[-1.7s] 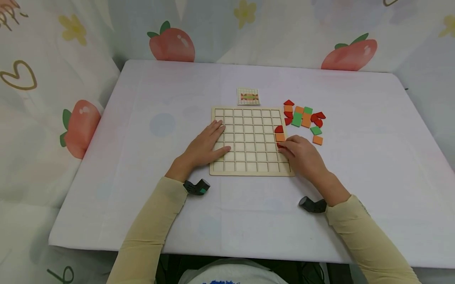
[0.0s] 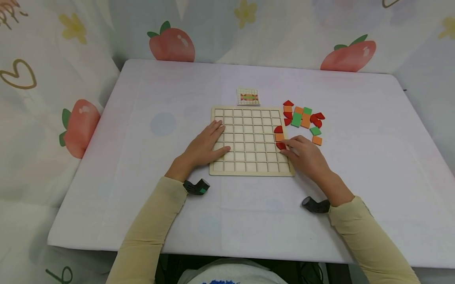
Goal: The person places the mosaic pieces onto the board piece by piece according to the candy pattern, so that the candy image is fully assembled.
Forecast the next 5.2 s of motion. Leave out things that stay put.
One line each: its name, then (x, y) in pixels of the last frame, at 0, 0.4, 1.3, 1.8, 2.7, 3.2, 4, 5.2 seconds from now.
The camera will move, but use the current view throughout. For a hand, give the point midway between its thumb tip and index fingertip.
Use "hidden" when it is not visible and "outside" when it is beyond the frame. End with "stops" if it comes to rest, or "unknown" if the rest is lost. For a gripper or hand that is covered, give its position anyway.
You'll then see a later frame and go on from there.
green square tile: (315, 131) (315, 131) (315, 131) (315, 131) (315, 131) (314, 131) (314, 130) (305, 130)
right hand: (289, 147) (295, 144) (315, 131) (319, 128) (319, 129) (319, 131) (319, 133) (310, 133)

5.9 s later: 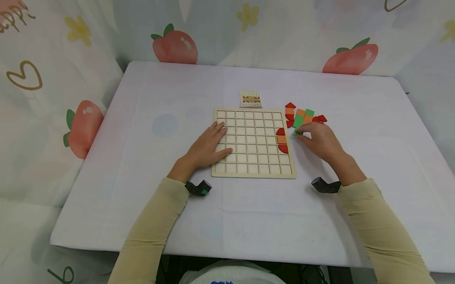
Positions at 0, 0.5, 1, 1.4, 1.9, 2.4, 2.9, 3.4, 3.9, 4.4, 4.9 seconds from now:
green square tile: (298, 133) (290, 135) (281, 137) (275, 140) stops
right hand: (303, 137) (296, 137) (287, 140) (282, 143) (278, 144) (278, 143) (278, 143) (278, 143) (288, 134) (294, 129) (300, 127)

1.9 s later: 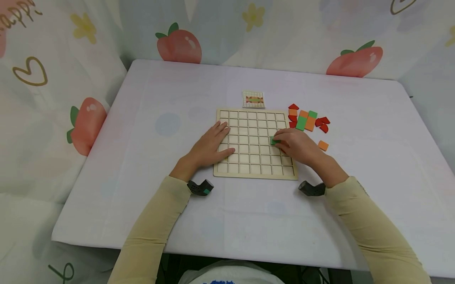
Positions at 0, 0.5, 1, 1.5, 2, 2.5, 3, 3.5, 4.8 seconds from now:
right hand: (281, 145) (281, 144) (280, 144) (281, 144) (291, 135) (297, 130) (303, 129) (306, 128) (306, 134)

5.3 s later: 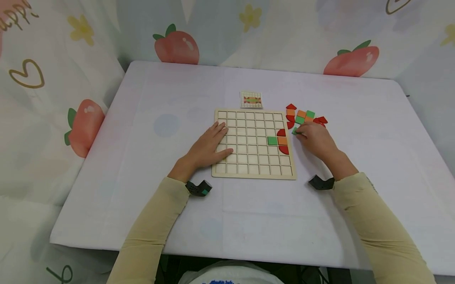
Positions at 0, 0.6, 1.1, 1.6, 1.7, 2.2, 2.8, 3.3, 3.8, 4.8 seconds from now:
green square tile: (296, 132) (296, 133) (296, 133) (297, 131) (296, 131) (290, 130) (278, 132) (272, 134) (266, 136) (261, 140)
right hand: (303, 135) (303, 137) (303, 137) (303, 134) (302, 134) (297, 133) (285, 136) (279, 137) (273, 139) (270, 145)

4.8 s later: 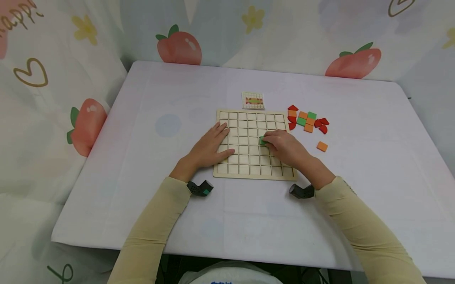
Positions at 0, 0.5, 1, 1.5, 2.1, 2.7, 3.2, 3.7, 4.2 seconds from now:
right hand: (271, 145) (271, 146) (271, 146) (270, 146) (270, 147) (277, 138) (287, 128) (294, 124) (299, 122)

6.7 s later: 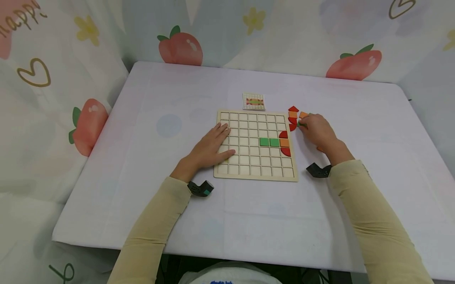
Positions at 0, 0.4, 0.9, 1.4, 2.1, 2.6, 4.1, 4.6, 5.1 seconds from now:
green square tile: (301, 123) (300, 123) (301, 124) (299, 124) (291, 126) (284, 127) (261, 138) (256, 142) (253, 142)
right hand: (307, 127) (307, 127) (307, 127) (305, 126) (296, 127) (289, 130) (268, 141) (262, 144) (260, 144)

